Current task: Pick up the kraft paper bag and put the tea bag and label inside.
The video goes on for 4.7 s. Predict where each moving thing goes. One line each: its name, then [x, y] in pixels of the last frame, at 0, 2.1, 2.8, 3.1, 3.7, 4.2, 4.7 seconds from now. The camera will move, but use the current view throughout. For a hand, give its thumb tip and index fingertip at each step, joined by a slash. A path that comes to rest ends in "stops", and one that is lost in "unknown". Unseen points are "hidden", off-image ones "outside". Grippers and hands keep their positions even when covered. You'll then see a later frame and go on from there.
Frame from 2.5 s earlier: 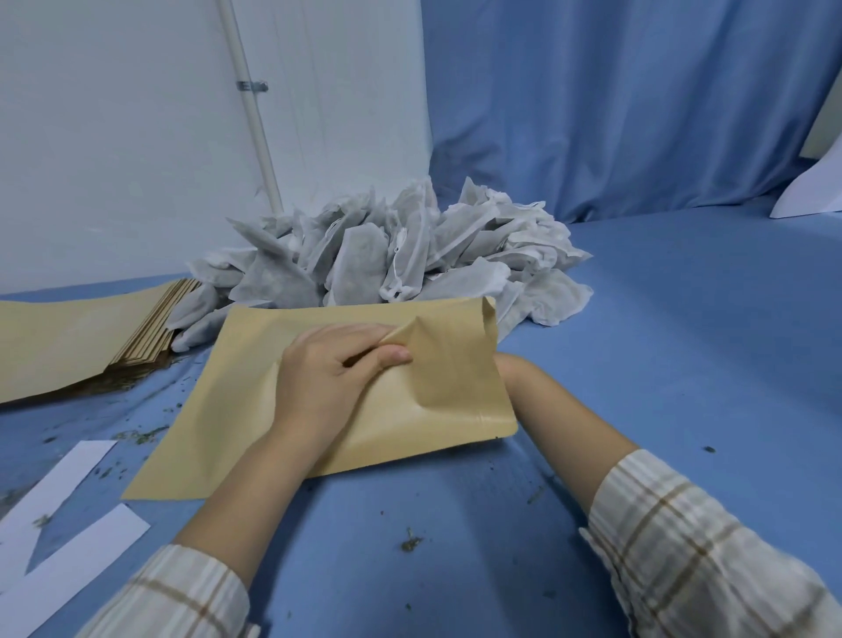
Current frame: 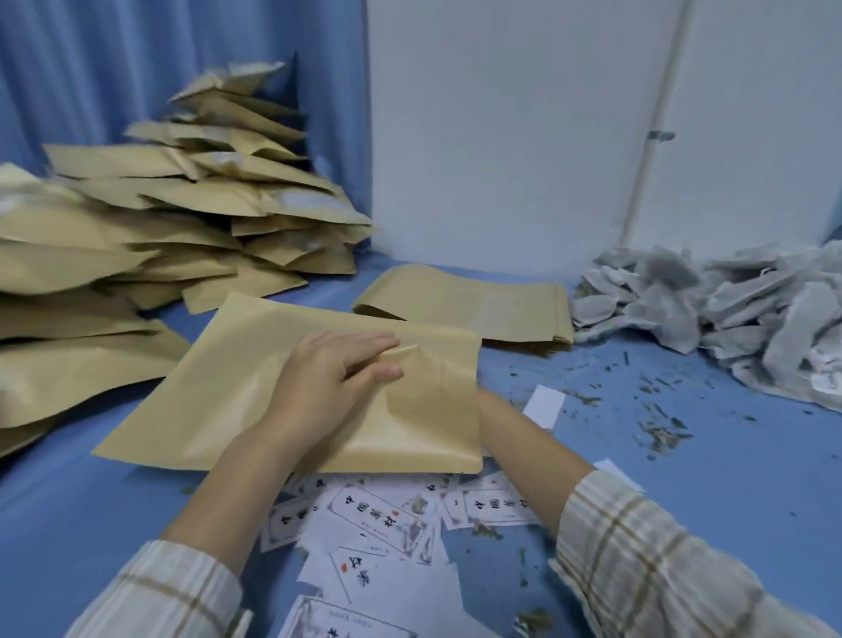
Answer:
kraft paper pouch with window: [316, 391] [457, 277] [525, 184] [526, 253] [517, 305] [513, 335] [520, 329]
left hand: [396, 367]/[402, 339] [500, 370]/[497, 231] [450, 43]/[446, 82] [446, 66]/[465, 96] [409, 130]/[428, 150] [430, 149]/[432, 163] [451, 132]/[442, 165]

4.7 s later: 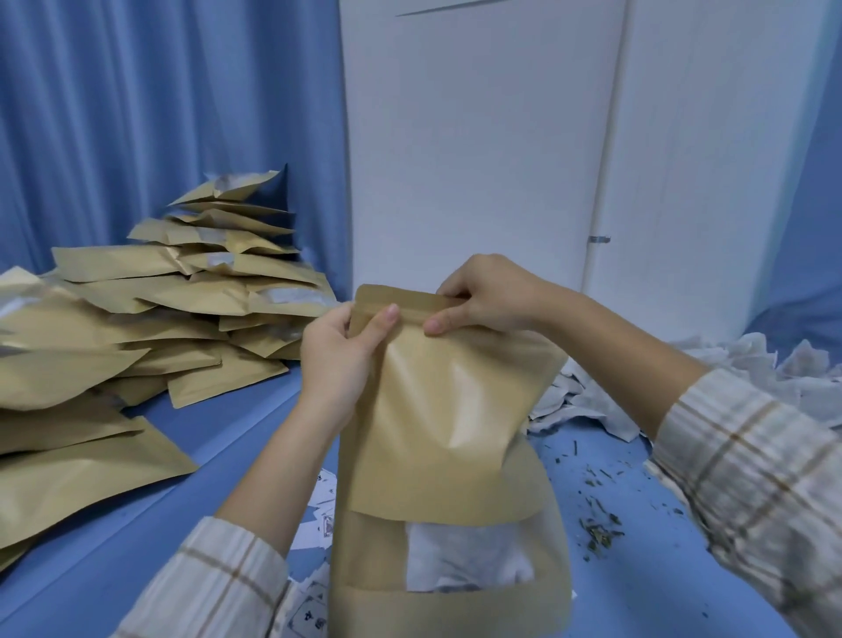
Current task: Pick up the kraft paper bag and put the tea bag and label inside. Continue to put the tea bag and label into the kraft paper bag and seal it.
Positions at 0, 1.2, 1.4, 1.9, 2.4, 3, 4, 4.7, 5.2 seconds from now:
kraft paper pouch with window: [450, 463] [398, 465] [403, 466] [411, 427] [320, 433] [1, 279] [32, 360] stops
kraft paper pouch with window: hidden [495, 400] [495, 400] [495, 400] [495, 400] [495, 400] [429, 377] [335, 363] [334, 529]
left hand: [393, 302]/[388, 324] [313, 303]/[290, 348] [310, 307]/[296, 353] [308, 343]/[313, 355] [234, 392]/[216, 405] [70, 400]/[150, 398] [398, 402]/[401, 415] [311, 412]/[327, 355] [418, 572]/[381, 457]
right hand: [418, 323]/[457, 327] [448, 272]/[492, 321] [459, 267]/[499, 321] [433, 347]/[432, 365] [372, 365]/[377, 378] [72, 291]/[84, 324] [406, 409]/[402, 402] [427, 345]/[393, 356] [435, 471]/[435, 473]

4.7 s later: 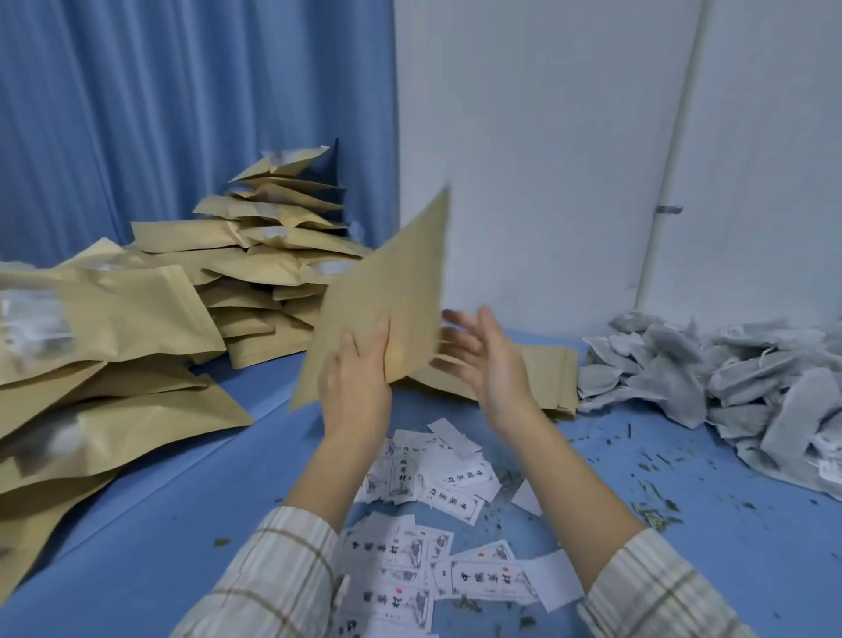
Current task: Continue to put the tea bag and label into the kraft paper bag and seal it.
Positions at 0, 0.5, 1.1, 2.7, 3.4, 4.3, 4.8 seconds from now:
kraft paper pouch with window: [382, 309] [377, 475] [395, 489] [450, 440] [508, 439] [528, 398] [539, 391]
grey-white tea bag: hidden hidden hidden hidden hidden [634, 380] [591, 376]
left hand: [356, 373]/[373, 319] [458, 534]/[424, 422] [468, 419]/[461, 439] [556, 429]/[541, 421] [565, 412]/[567, 375] [539, 388]/[538, 359] [543, 379]/[542, 347]
right hand: [474, 309]/[438, 319] [478, 440]/[477, 442] [457, 444]/[447, 437] [531, 415]/[527, 402] [583, 395]/[578, 408] [637, 366]/[658, 369] [573, 379]/[573, 371]

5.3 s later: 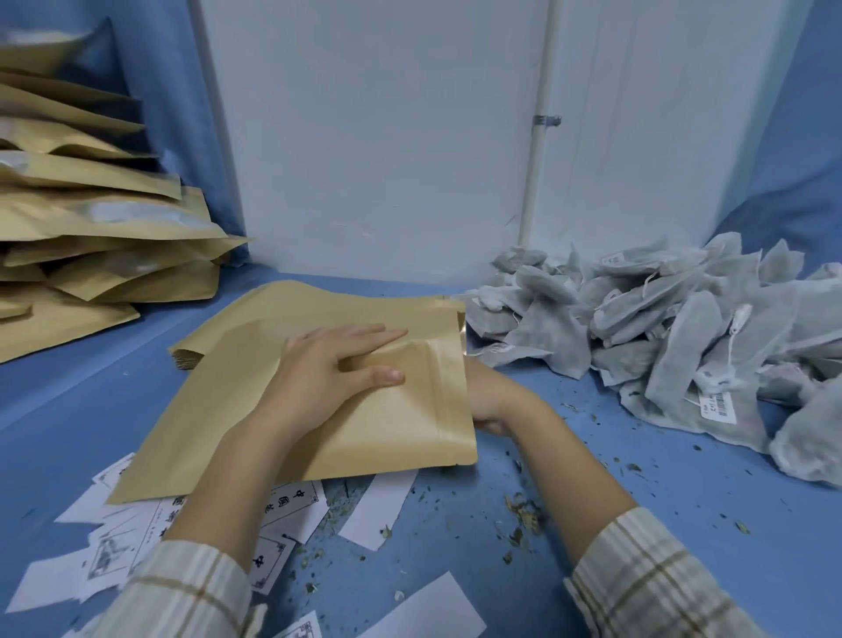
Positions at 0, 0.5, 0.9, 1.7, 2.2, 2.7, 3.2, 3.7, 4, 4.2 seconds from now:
kraft paper pouch with window: [309, 401] [287, 406] [293, 394] [309, 400] [300, 392] [312, 393] [291, 388] [347, 401] [322, 381] [316, 386]
grey-white tea bag: [507, 354] [470, 357] [471, 331] hidden hidden hidden hidden hidden hidden hidden
grey-white tea bag: [553, 334] [553, 334] [553, 334] [537, 321] [482, 319] hidden hidden hidden hidden hidden
grey-white tea bag: hidden hidden hidden hidden [557, 344] [536, 334] [504, 320] hidden hidden hidden
left hand: [405, 372]/[412, 324] [387, 371]/[389, 323] [387, 359]/[388, 309] [406, 365]/[406, 315] [400, 350]/[397, 305] [415, 371]/[419, 323] [394, 351]/[392, 306] [456, 384]/[457, 340] [421, 364]/[424, 318] [414, 361]/[415, 315]
right hand: [409, 389]/[397, 387] [501, 352]/[483, 336] [470, 333]/[480, 319] [518, 326]/[545, 302] [466, 337]/[481, 319] [475, 359]/[496, 338] [527, 313]/[541, 308] [445, 390]/[419, 385] [486, 319]/[475, 335] [487, 331]/[491, 326]

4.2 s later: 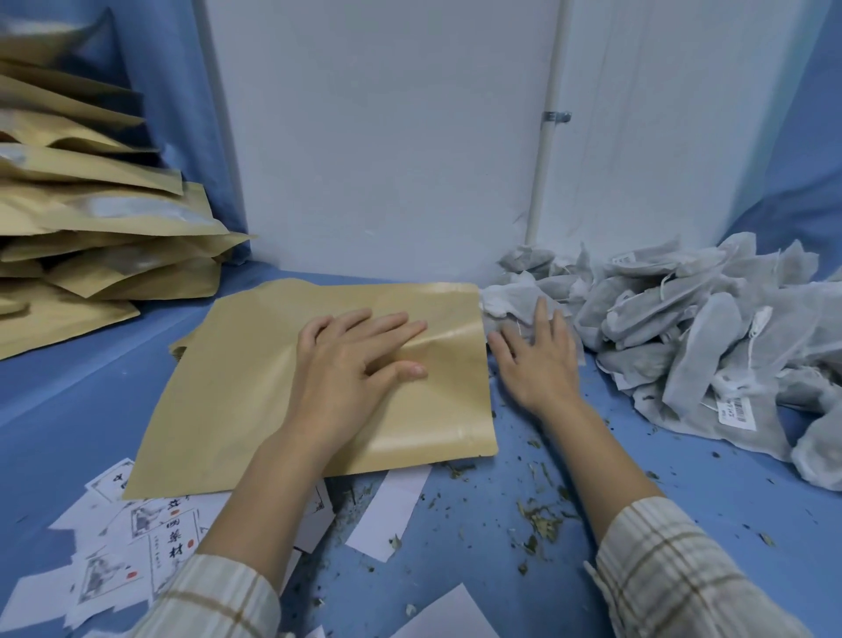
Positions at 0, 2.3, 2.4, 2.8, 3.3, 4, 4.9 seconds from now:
kraft paper pouch with window: [322, 388] outside outside outside outside outside [11, 633]
white printed paper label: hidden hidden hidden [313, 504] [313, 504] [331, 490] hidden
left hand: [425, 363]/[426, 315] [101, 552]/[146, 443] [99, 543]/[153, 435] [136, 514]/[196, 426] [152, 511]/[196, 420] [167, 528]/[200, 434] [246, 543]/[283, 441]

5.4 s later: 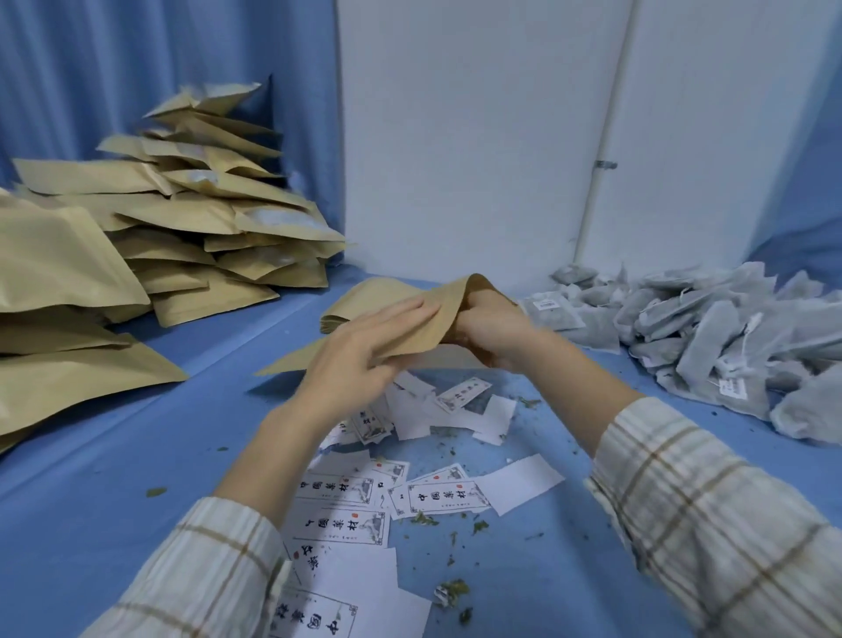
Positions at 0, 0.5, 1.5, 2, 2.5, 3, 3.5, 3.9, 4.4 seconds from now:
kraft paper pouch with window: [401, 335] [423, 237] [493, 294] [483, 275] [528, 285] [517, 304] [489, 309] [484, 289] [432, 254]
left hand: [414, 352]/[432, 294] [379, 160]/[382, 171] [400, 142]/[413, 166] [438, 147]/[429, 152] [438, 156]/[448, 187] [432, 164]/[424, 192] [389, 170]/[383, 198] [429, 202]/[405, 204] [366, 210]/[351, 203]
right hand: [431, 324]/[423, 324] [482, 85]/[524, 168] [483, 175]/[481, 159] [446, 130]/[480, 162] [436, 131]/[488, 171] [428, 116]/[469, 154] [506, 124]/[546, 179] [541, 111]/[574, 170] [500, 286]/[490, 292]

